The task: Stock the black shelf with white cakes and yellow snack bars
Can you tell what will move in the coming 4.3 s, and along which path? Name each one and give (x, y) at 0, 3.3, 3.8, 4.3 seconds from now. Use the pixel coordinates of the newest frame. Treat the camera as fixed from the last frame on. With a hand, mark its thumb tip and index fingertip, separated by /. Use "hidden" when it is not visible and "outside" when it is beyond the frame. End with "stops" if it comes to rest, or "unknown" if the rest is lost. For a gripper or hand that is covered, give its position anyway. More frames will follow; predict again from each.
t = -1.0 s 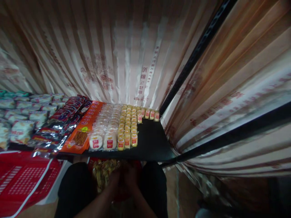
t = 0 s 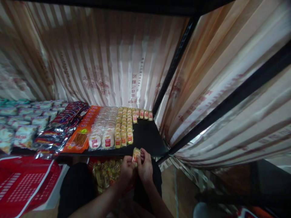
yellow snack bar with red label: (136, 156) hidden (135, 121) (135, 121)

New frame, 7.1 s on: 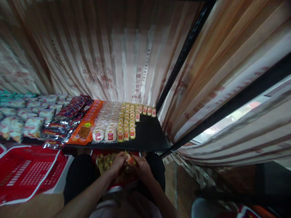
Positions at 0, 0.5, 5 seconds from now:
yellow snack bar with red label: (130, 160) (140, 149) (138, 120)
left hand: (128, 157)/(128, 156) (138, 145)/(139, 145) unknown
right hand: (132, 163)/(131, 156) (140, 153)/(140, 147) unknown

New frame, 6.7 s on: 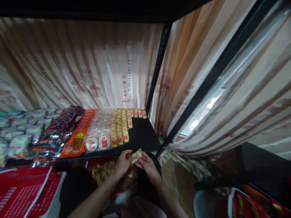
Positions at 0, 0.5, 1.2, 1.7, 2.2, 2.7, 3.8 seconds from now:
yellow snack bar with red label: (136, 156) (139, 150) (140, 141) (142, 143) (142, 138) (134, 127) (131, 126)
left hand: (134, 156)/(133, 152) (136, 147)/(137, 144) (140, 141)/(138, 137) (141, 139)/(139, 134) (140, 132)/(139, 127) (140, 142)/(136, 134) (139, 137)/(136, 131)
right hand: (137, 156)/(137, 152) (144, 156)/(138, 149) (143, 142)/(143, 138) (143, 146)/(140, 138) (141, 140)/(140, 135) (134, 129)/(135, 128) (132, 128)/(134, 122)

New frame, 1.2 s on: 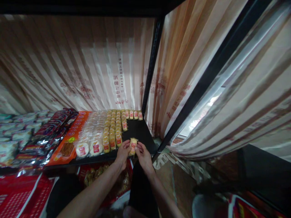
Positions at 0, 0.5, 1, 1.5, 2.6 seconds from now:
yellow snack bar with red label: (133, 146) (134, 147) (135, 142) (128, 130) (125, 129)
left hand: (133, 146)/(131, 141) (134, 144)/(133, 137) (133, 137)/(133, 130) (132, 147)/(129, 138) (132, 141)/(129, 134)
right hand: (136, 147)/(137, 142) (136, 151)/(133, 143) (135, 144)/(134, 139) (128, 132)/(129, 131) (125, 131)/(128, 125)

